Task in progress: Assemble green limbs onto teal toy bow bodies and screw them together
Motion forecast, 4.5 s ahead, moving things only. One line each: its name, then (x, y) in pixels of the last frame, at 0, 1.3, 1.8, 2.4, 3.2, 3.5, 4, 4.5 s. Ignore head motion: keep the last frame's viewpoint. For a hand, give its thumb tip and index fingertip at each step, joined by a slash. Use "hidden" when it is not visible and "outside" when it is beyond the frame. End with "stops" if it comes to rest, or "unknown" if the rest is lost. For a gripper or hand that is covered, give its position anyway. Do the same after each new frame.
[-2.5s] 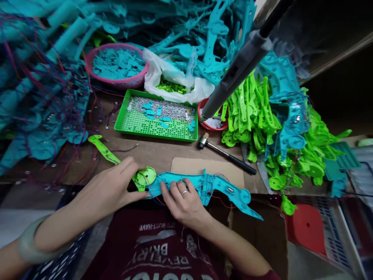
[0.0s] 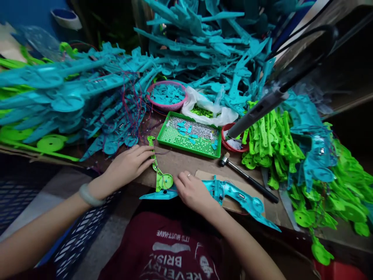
teal toy bow body: (216, 190) (184, 183) (219, 193) (217, 192) (225, 191) (226, 189) stops
green limb half with wires: (158, 171) (164, 154) (156, 161) (156, 159) (156, 161) (155, 161) (156, 164) (157, 164)
left hand: (155, 159)/(157, 152) (170, 176)/(168, 174) (168, 190)/(169, 182) (167, 185)/(173, 184) (175, 186)/(180, 186) (173, 192)/(182, 188) (180, 197)/(184, 194) (183, 195)/(184, 193)
right hand: (179, 186)/(176, 180) (187, 176)/(184, 178) (183, 193)/(180, 186) (181, 184)/(180, 185) (191, 187)/(185, 187) (185, 193)/(185, 187) (188, 186)/(185, 186) (190, 191)/(187, 186)

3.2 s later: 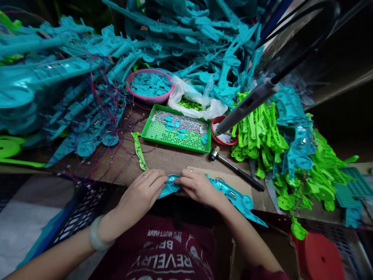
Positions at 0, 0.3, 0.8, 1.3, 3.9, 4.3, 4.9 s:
green limb half with wires: (141, 158) (140, 159) (142, 162) (143, 162) (152, 166) (152, 166) (148, 163)
translucent plastic blade insert: hidden hidden hidden hidden hidden (193, 223) (130, 161)
left hand: (164, 184)/(169, 183) (161, 189)/(172, 185) (169, 194)/(174, 191) (172, 192)/(173, 189) (196, 190)/(203, 186) (183, 212)/(201, 208) (141, 167)/(138, 166)
right hand: (180, 183)/(175, 183) (175, 189)/(175, 183) (177, 182)/(175, 182) (180, 186)/(177, 182) unknown

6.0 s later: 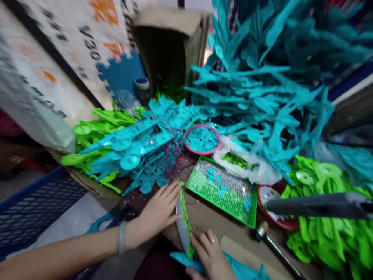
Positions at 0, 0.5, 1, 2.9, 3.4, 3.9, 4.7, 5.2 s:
teal toy bow body: (242, 271) outside outside hidden (259, 274) (259, 274) (259, 274) (265, 272)
green limb half with wires: (186, 220) (188, 223) (187, 219) outside outside outside (180, 212) (177, 202)
translucent plastic blade insert: (182, 224) (181, 222) (181, 220) (180, 195) (180, 195) (180, 195) (178, 215) (175, 212)
green limb cover half: hidden hidden hidden (88, 5) (164, 261) outside (195, 221) (184, 206)
left hand: (181, 211)/(181, 191) (161, 188)/(168, 186) (159, 199)/(171, 192) outside (202, 254)/(191, 251) outside/(176, 252) (173, 197)/(179, 188) (149, 188)/(163, 182)
right hand: (190, 264)/(187, 232) (194, 267)/(185, 240) (195, 268)/(185, 241) unknown

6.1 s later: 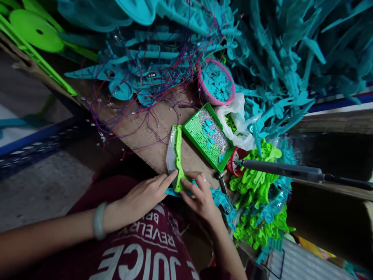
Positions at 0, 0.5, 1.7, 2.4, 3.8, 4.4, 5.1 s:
translucent plastic blade insert: (171, 156) (171, 156) (174, 161) (173, 152) (149, 182) (149, 177) (160, 178)
green limb cover half: (178, 159) (179, 159) (179, 161) (177, 162) (149, 173) (152, 171) (166, 174)
left hand: (163, 189)/(178, 172) (164, 191)/(180, 171) (160, 164)/(175, 159) (165, 173)/(178, 169) (165, 200)/(158, 200) (165, 186)/(159, 179) (170, 159)/(165, 150)
right hand: (182, 192)/(180, 180) (183, 189)/(179, 180) (183, 191)/(180, 180) (182, 191)/(177, 179) (176, 199)/(178, 195) (171, 199)/(174, 188) (170, 195)/(173, 193)

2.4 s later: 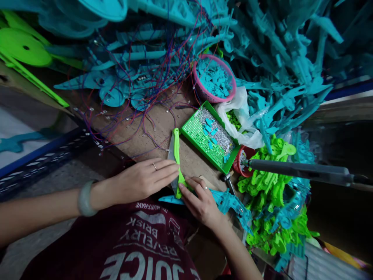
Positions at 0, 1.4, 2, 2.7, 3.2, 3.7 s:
teal toy bow body: (223, 201) (225, 202) (223, 202) (225, 203) (224, 202) (214, 205)
translucent plastic blade insert: (171, 156) (148, 187) (147, 183) (159, 184) (164, 178) (163, 181)
green limb cover half: (178, 165) (149, 178) (151, 176) (165, 179) (170, 173) (171, 184)
left hand: (163, 178)/(178, 173) (167, 205)/(160, 205) (165, 192)/(159, 185) (165, 163)/(162, 154) (171, 170)/(157, 168) (207, 165)/(214, 152)
right hand: (184, 196)/(178, 184) (177, 206)/(180, 200) (172, 206)/(175, 194) (170, 202)/(174, 199) (176, 191)/(181, 183) (285, 174)/(290, 165)

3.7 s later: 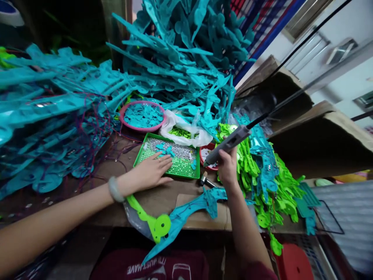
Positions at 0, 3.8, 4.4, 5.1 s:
translucent plastic blade insert: (135, 220) (138, 205) (145, 202) (145, 204)
green limb cover half: (146, 217) (148, 206) (153, 204) (155, 206)
gray electric screwdriver: (228, 144) (174, 143) (165, 138) (166, 136)
left hand: (173, 178)/(175, 163) (157, 229)/(166, 215) (160, 228)/(172, 215) (157, 234)/(170, 222)
right hand: (219, 149)/(222, 140) (145, 147)/(151, 139) (143, 142)/(150, 137) (149, 137)/(155, 134)

